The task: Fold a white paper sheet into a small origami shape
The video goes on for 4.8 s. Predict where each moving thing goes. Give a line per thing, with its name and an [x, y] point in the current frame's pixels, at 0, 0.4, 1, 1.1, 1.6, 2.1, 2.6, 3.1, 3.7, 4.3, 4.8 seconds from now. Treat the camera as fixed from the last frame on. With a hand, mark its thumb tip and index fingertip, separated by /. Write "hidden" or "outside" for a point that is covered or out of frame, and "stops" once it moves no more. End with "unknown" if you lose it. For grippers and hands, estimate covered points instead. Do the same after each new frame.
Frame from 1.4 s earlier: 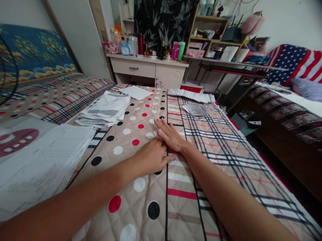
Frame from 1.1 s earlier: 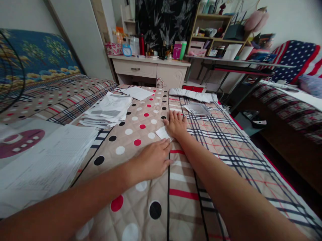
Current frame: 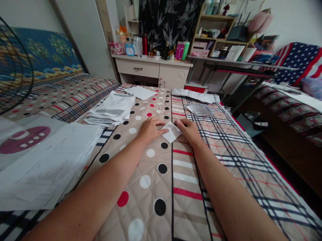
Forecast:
left hand: [167, 129]/[165, 124] [169, 132]/[167, 128] [166, 134]/[167, 132] [165, 134]/[167, 132] [162, 132]/[166, 132] [163, 131]/[166, 131] [162, 131]/[165, 135] [159, 133]/[164, 137] [169, 140]/[170, 133] [167, 137]/[169, 138] [165, 137]/[169, 139]
right hand: [176, 121]/[175, 123] [172, 132]/[172, 128] [174, 133]/[175, 134] [175, 134]/[174, 134] [178, 134]/[172, 135] [176, 133]/[173, 135] [177, 134]/[170, 138] [178, 136]/[171, 138] [179, 134]/[174, 134] [175, 135]/[172, 140] [177, 136]/[172, 140]

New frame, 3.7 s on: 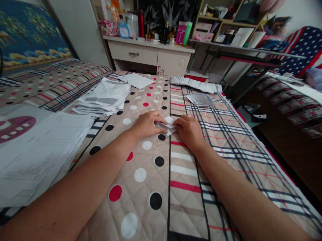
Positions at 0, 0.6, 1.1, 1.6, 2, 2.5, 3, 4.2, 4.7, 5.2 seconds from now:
left hand: [166, 131]/[167, 124] [165, 128]/[167, 129] [162, 128]/[166, 130] [164, 129]/[168, 125] [167, 126]/[168, 124] [161, 126]/[166, 128] [159, 128]/[167, 132] [161, 136]/[164, 135] [172, 135]/[172, 135] unknown
right hand: [178, 125]/[172, 126] [173, 126]/[170, 132] [176, 127]/[170, 132] [177, 127]/[170, 127] [173, 125]/[169, 126] [173, 126]/[169, 130] [173, 130]/[168, 133] [180, 135]/[176, 137] [180, 121]/[179, 128] [184, 111]/[181, 119]

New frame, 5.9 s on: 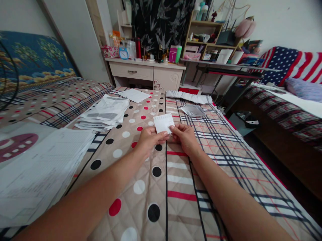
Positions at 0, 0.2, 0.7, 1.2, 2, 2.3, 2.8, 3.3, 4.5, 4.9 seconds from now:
small folded white paper: [164, 124] [165, 130] [163, 140] [164, 142] [164, 146] [163, 146] [162, 147] [163, 136] stops
left hand: [169, 132]/[167, 129] [166, 131]/[163, 128] [162, 142]/[159, 138] [161, 141]/[161, 137] [154, 140]/[160, 145] [152, 141]/[160, 146] [159, 142]/[159, 144] [161, 134]/[160, 136] [161, 133]/[162, 133] [162, 133]/[162, 134]
right hand: [170, 126]/[172, 131] [170, 130]/[176, 135] [170, 140]/[174, 141] [166, 140]/[167, 138] [174, 143]/[167, 148] [172, 147]/[169, 150] [165, 147]/[167, 142] [164, 140]/[169, 138] [165, 134]/[165, 136] [165, 133]/[166, 134]

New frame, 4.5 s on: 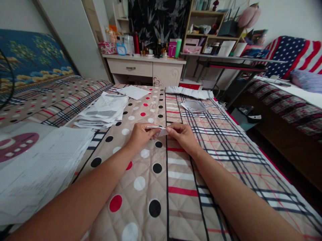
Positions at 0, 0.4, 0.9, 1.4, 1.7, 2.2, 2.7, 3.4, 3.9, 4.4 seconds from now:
small folded white paper: [162, 131] [161, 131] [159, 132] [164, 124] [166, 127] [164, 132] [162, 130] [167, 135] [168, 133] [168, 131]
left hand: [161, 130]/[161, 130] [162, 130]/[162, 130] [154, 120]/[155, 134] [164, 130]/[162, 135] [162, 129]/[162, 133] [160, 128]/[160, 136] [161, 126]/[162, 125] [164, 132]/[164, 132] [164, 133]/[164, 128] [163, 131]/[164, 126]
right hand: [164, 130]/[165, 133] [164, 130]/[166, 130] [165, 127]/[167, 134] [167, 126]/[169, 132] [169, 126]/[172, 136] [164, 129]/[167, 132] [165, 127]/[167, 131] [167, 130]/[170, 136] [170, 128]/[173, 133] [171, 126]/[172, 129]

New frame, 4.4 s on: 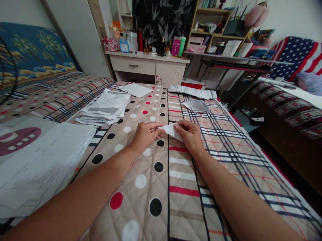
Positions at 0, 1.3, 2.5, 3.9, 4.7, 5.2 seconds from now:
small folded white paper: [171, 131] [171, 130] [166, 124] [163, 132] [166, 127] [159, 131]
left hand: [166, 130]/[166, 125] [165, 124]/[164, 126] [173, 127]/[167, 134] [157, 115]/[154, 119] [163, 123]/[164, 113] [164, 130]/[163, 125]
right hand: [174, 126]/[175, 128] [175, 125]/[175, 127] [167, 124]/[170, 135] [164, 128]/[164, 127] [168, 126]/[169, 125] [164, 126]/[164, 129]

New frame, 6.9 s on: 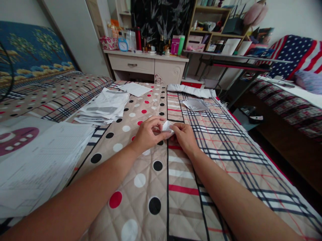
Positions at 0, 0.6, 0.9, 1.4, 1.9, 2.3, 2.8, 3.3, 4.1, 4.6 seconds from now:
small folded white paper: [168, 127] [163, 128] [163, 129] [164, 126] [164, 126] [163, 134] [163, 135] [164, 136] [161, 141] [166, 125]
left hand: [171, 134]/[161, 132] [168, 128]/[160, 121] [166, 126]/[162, 122] [172, 133]/[168, 126] [169, 131]/[165, 121] [167, 126]/[167, 126] [164, 126]/[164, 128] [166, 126]/[162, 121] [164, 131]/[163, 132] [170, 125]/[168, 131]
right hand: [170, 126]/[170, 134] [164, 127]/[165, 125] [163, 128]/[166, 126] [168, 125]/[169, 123] [167, 126]/[170, 125] [167, 126]/[167, 130] [166, 126]/[166, 130] [166, 126]/[168, 129] [161, 134]/[162, 130] [173, 122]/[174, 126]

